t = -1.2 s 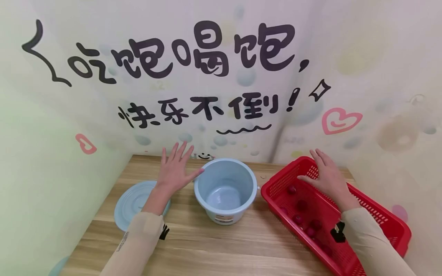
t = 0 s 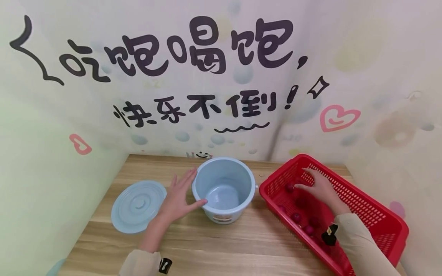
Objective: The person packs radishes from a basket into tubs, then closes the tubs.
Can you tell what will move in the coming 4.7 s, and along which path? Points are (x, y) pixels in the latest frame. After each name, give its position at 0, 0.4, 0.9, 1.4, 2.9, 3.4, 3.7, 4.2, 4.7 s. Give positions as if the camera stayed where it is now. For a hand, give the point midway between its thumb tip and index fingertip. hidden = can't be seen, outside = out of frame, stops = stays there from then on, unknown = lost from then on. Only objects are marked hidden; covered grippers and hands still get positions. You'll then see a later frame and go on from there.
small red radish: (290, 188) (290, 188) (290, 188) (291, 187) (297, 182) (293, 181) (290, 179) (277, 178) (257, 182)
right hand: (298, 177) (296, 180) (293, 184) (291, 185) (296, 180) (294, 180) (291, 179) (277, 177) (258, 181)

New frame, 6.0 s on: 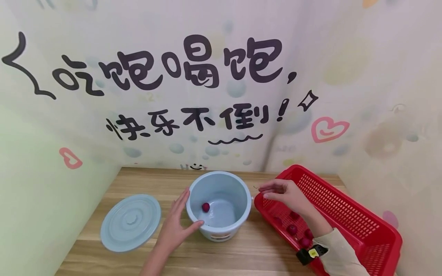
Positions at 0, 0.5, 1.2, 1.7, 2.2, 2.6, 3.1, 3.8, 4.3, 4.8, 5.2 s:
small red radish: (278, 222) (278, 222) (278, 222) (278, 222) (277, 219) (280, 218) (285, 211) (277, 198) (256, 196) (247, 198) (247, 213)
right hand: (261, 191) (276, 189) (279, 205) (272, 216) (274, 218) (274, 217) (279, 210) (272, 196) (249, 193) (238, 196) (240, 191)

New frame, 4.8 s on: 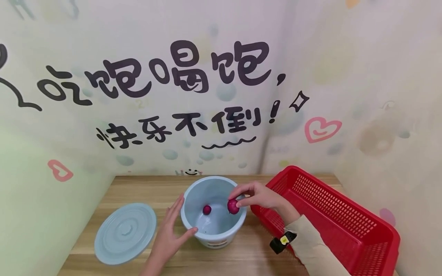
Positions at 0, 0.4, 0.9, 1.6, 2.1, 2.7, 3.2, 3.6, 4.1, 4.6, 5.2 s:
small red radish: (233, 206) (231, 224) (231, 224) hidden hidden hidden hidden hidden hidden hidden hidden
small red radish: (293, 216) (293, 216) (293, 216) (293, 216) (293, 216) (294, 216) (293, 215) (292, 213) (293, 208) (288, 200) (280, 196)
right hand: (232, 201) (235, 196) (255, 186) (279, 190) (292, 206) (291, 211) (291, 211) (291, 209) (291, 204) (287, 197) (280, 193)

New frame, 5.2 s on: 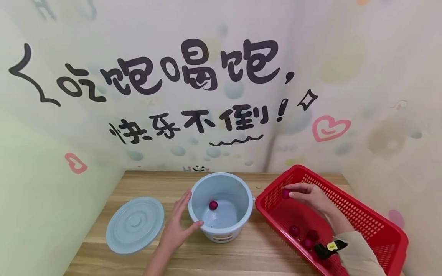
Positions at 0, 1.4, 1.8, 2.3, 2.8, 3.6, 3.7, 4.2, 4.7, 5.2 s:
small red radish: (286, 193) (247, 194) (233, 207) stops
small red radish: (294, 231) (294, 231) (294, 231) (294, 231) (294, 231) (294, 231) (294, 231) (294, 231) (293, 229) (294, 222)
right hand: (286, 191) (247, 189) (251, 188) (272, 186) (287, 189) (291, 210) (291, 213) (292, 223) (293, 224) (294, 218)

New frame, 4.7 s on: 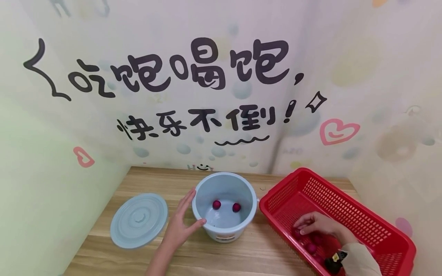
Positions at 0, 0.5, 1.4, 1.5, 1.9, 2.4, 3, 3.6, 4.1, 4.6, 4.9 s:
small red radish: (297, 232) (298, 225) (288, 209) (283, 208) (263, 202) (248, 199) (237, 224) stops
right hand: (297, 227) (299, 221) (287, 205) (282, 204) (263, 197) (248, 194) (256, 189) (276, 189) (291, 191) (299, 195) (303, 199)

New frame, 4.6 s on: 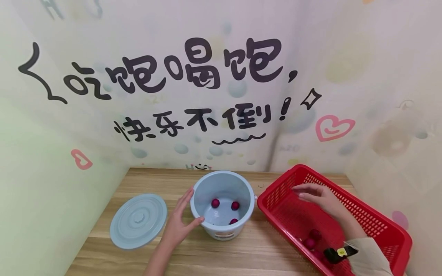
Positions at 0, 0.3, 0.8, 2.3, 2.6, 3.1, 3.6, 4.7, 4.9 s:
small red radish: (315, 235) (315, 235) (315, 235) (306, 226) (302, 219) (285, 203) (254, 195) hidden hidden
right hand: (296, 192) (300, 195) (305, 203) (305, 224) (301, 218) (284, 203) (254, 194) (271, 189) (276, 190)

